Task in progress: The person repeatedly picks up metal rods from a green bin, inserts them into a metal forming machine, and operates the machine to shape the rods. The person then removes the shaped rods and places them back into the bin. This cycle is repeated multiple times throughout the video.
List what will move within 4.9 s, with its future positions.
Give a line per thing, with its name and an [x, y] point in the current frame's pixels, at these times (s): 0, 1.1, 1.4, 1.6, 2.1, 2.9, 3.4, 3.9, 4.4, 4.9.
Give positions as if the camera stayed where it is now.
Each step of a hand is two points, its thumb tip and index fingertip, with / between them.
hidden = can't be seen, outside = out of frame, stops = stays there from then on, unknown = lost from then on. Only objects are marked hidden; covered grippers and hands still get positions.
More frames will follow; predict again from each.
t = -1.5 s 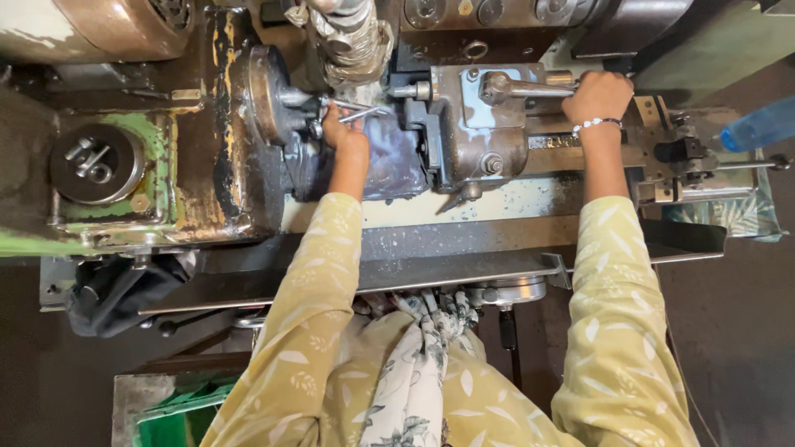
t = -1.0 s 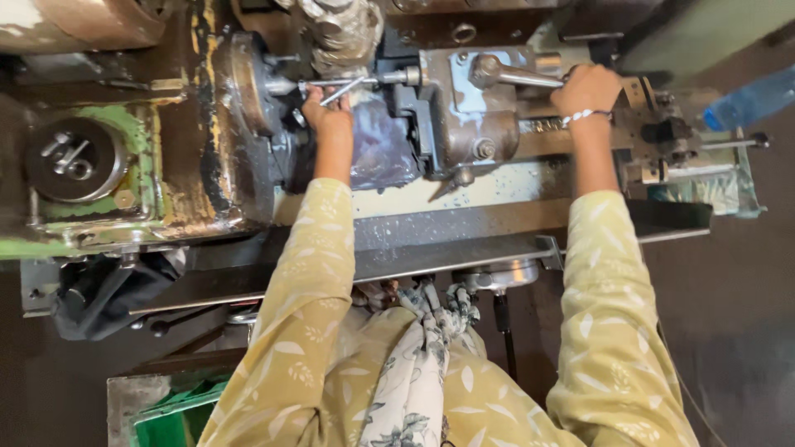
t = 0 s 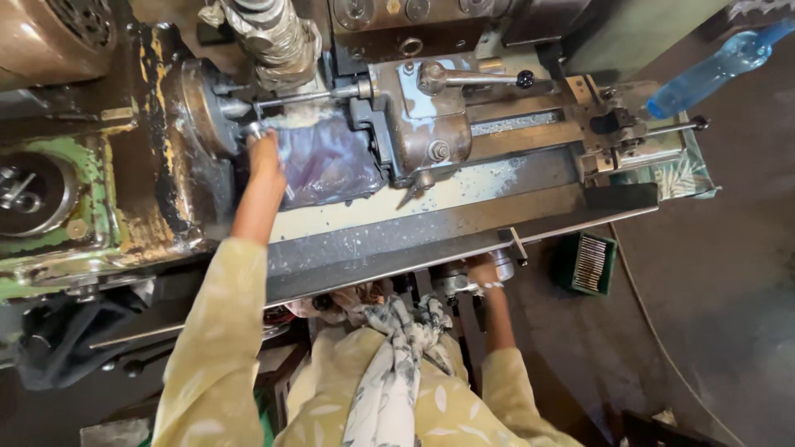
slim steel rod: [268, 149] hidden hidden hidden [299, 437] [246, 427] hidden hidden hidden hidden
small metal ring clamp: [253, 130] [246, 411] [259, 442] [269, 426] [275, 408] hidden hidden hidden hidden [241, 420]
small metal key wrench: hidden [281, 371] [297, 389] [294, 389] [288, 389] [377, 338] [365, 355] [383, 341] [350, 369] [252, 420]
left hand: [274, 125]/[274, 132] [264, 391]/[255, 403] [270, 420]/[260, 427] [279, 411]/[270, 417] [257, 392]/[280, 403] [258, 431]/[238, 417] outside unknown
right hand: [454, 249]/[456, 237] [288, 360]/[285, 373] [295, 375]/[299, 390] [297, 369]/[311, 386] [286, 393]/[288, 387] [376, 337]/[380, 332] [362, 356]/[369, 349] [372, 344]/[378, 338] [344, 369]/[347, 363] [247, 425]/[252, 411]

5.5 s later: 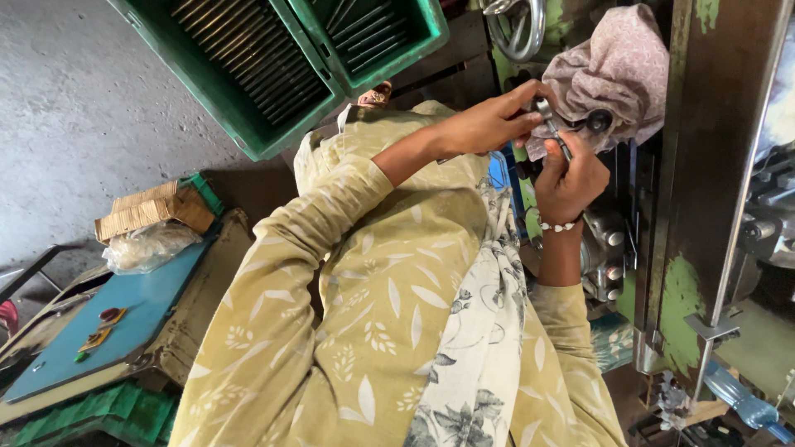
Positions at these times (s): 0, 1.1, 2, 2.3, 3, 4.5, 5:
metal lever with black ball knob: outside outside outside outside hidden [793, 287] [791, 288]
slim steel rod: hidden hidden outside outside outside [789, 132] outside
slim steel rod: hidden hidden [511, 214] [579, 220] [751, 233] [786, 115] outside
small metal ring clamp: [542, 106] hidden [581, 210] [662, 238] outside outside outside
small metal key wrench: [559, 139] hidden [588, 234] [681, 298] outside hidden hidden
left hand: [543, 113]/[557, 101] [559, 193]/[570, 186] [577, 219]/[564, 213] [644, 257]/[640, 245] outside outside outside
right hand: [554, 136]/[566, 130] [545, 179]/[542, 195] [572, 246]/[587, 244] [670, 291]/[687, 305] outside [761, 304]/[765, 313] [760, 306]/[762, 314]

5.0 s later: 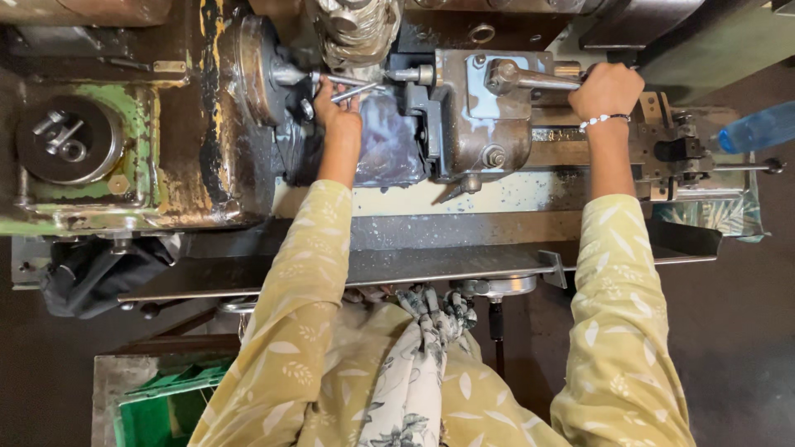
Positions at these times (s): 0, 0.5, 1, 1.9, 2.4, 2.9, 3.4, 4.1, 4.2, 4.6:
metal lever with black ball knob: [544, 82] [539, 80] [542, 59] [530, 123] stops
slim steel rod: [353, 92] [347, 82] [341, 82] [306, 140] hidden hidden hidden outside outside [227, 428]
slim steel rod: [348, 81] [347, 69] [335, 70] [338, 89] [338, 89] hidden hidden hidden hidden hidden
small metal ring clamp: [316, 78] [307, 74] [299, 76] [300, 102] hidden hidden hidden hidden hidden hidden
small metal ring clamp: [307, 109] [306, 108] [305, 113] [302, 125] [142, 434] outside outside outside hidden hidden
small metal key wrench: hidden hidden hidden hidden hidden [262, 398] [261, 417] [302, 396] [307, 393] [328, 382]
left hand: [321, 75]/[324, 75] [314, 73]/[319, 74] [306, 74]/[311, 70] [323, 138]/[316, 135] [170, 395]/[173, 404] [236, 417]/[237, 417] [242, 429]/[231, 444] [219, 415]/[241, 412] [212, 432]/[244, 429] [243, 415]/[230, 410]
right hand: [581, 92]/[595, 88] [573, 104]/[587, 103] [578, 70]/[596, 53] [629, 279]/[628, 267] [440, 270]/[448, 268] [277, 386]/[273, 399] [260, 404]/[262, 414] outside outside [318, 383]/[326, 375]

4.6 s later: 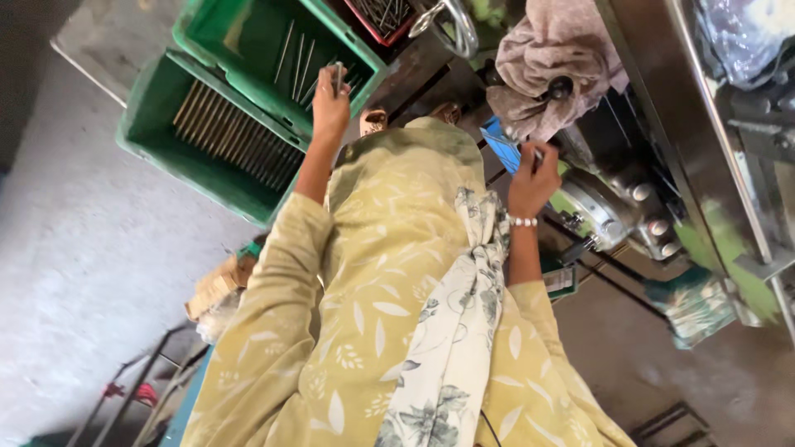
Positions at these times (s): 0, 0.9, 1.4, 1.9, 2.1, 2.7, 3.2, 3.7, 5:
small metal ring clamp: hidden hidden hidden hidden [283, 106] [472, 111] [501, 151] [488, 118] [511, 152]
small metal key wrench: [532, 151] [501, 180] [497, 183] [488, 183] [463, 155] [493, 136] [507, 156] [523, 155] hidden
left hand: [346, 87]/[342, 68] [245, 148]/[229, 134] [205, 115]/[188, 130] [231, 125]/[228, 126] [287, 114]/[278, 102] [457, 104]/[474, 107] [500, 168]/[507, 131] [487, 111]/[479, 128] [529, 168]/[512, 179]
right hand: [528, 142]/[530, 144] [502, 175]/[507, 178] [499, 181]/[503, 180] [490, 178]/[495, 178] [466, 154]/[474, 153] [489, 142]/[503, 137] [523, 155]/[505, 183] [526, 156]/[521, 161] [544, 200]/[558, 202]

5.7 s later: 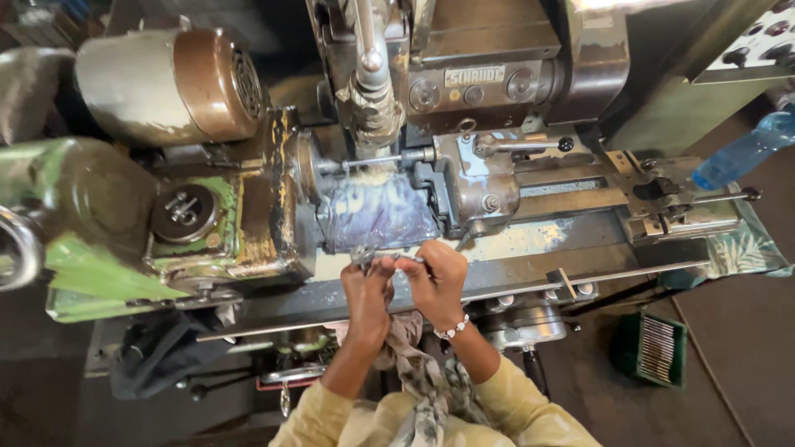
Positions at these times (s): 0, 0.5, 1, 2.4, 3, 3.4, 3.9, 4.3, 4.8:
metal lever with black ball knob: [524, 145] [524, 145] [545, 136] [547, 136] [544, 142] [543, 134] [559, 138] stops
slim steel rod: [373, 161] [373, 161] [396, 147] [399, 163] [403, 156] [405, 165] [384, 194] [301, 273] hidden
slim steel rod: hidden [402, 209] [415, 158] [398, 151] stops
small metal ring clamp: [345, 166] [345, 166] [345, 166] [365, 165] [369, 167] [369, 174] [357, 169] [298, 261] [310, 391]
small metal ring clamp: [363, 257] [391, 178] hidden [374, 150] [374, 148] [370, 154] [370, 154] [370, 154] hidden
left hand: [390, 256]/[384, 273] [404, 183]/[403, 192] [402, 144]/[401, 145] [377, 150]/[379, 153] [377, 148]/[383, 149] [377, 160]/[385, 158] [373, 162]/[374, 162] [319, 267]/[288, 257] [326, 377]/[325, 388]
right hand: [396, 257]/[422, 268] [523, 167]/[521, 181] [574, 143]/[587, 137] [580, 141]/[587, 136] [575, 158]/[585, 154] [573, 148]/[595, 135] [584, 276]/[590, 272] [491, 304]/[500, 303] [346, 362]/[344, 374]

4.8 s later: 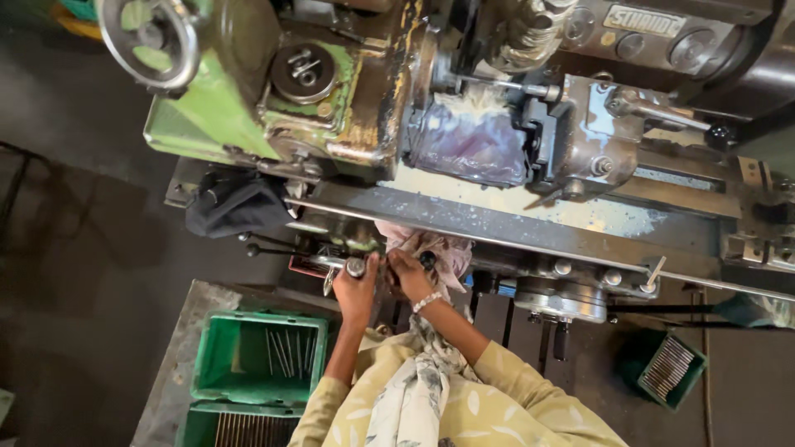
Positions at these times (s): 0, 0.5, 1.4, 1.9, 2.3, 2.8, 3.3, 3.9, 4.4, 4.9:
slim steel rod: hidden hidden hidden [358, 342] [303, 319] hidden hidden hidden hidden hidden
slim steel rod: hidden hidden hidden hidden hidden hidden hidden hidden [280, 406] [272, 388]
small metal ring clamp: [355, 266] [356, 299] [323, 312] [341, 314] hidden hidden hidden hidden hidden hidden
small metal key wrench: hidden hidden hidden [388, 288] [438, 286] [424, 300] [418, 307] [422, 317] [417, 316] hidden
left hand: [373, 258]/[368, 269] [376, 283]/[361, 290] [341, 290]/[346, 309] [357, 304]/[362, 314] [307, 324]/[299, 314] [271, 357]/[255, 347] [282, 417]/[258, 403] [251, 399]/[244, 396] [281, 402]/[276, 399] [272, 383]/[273, 380]
right hand: [391, 255]/[385, 265] [397, 271]/[396, 281] [355, 289]/[362, 297] [379, 284]/[383, 282] [440, 283]/[446, 281] [426, 299]/[432, 299] [417, 306]/[423, 303] [424, 319]/[427, 314] [408, 318]/[413, 313] [409, 322]/[413, 317]

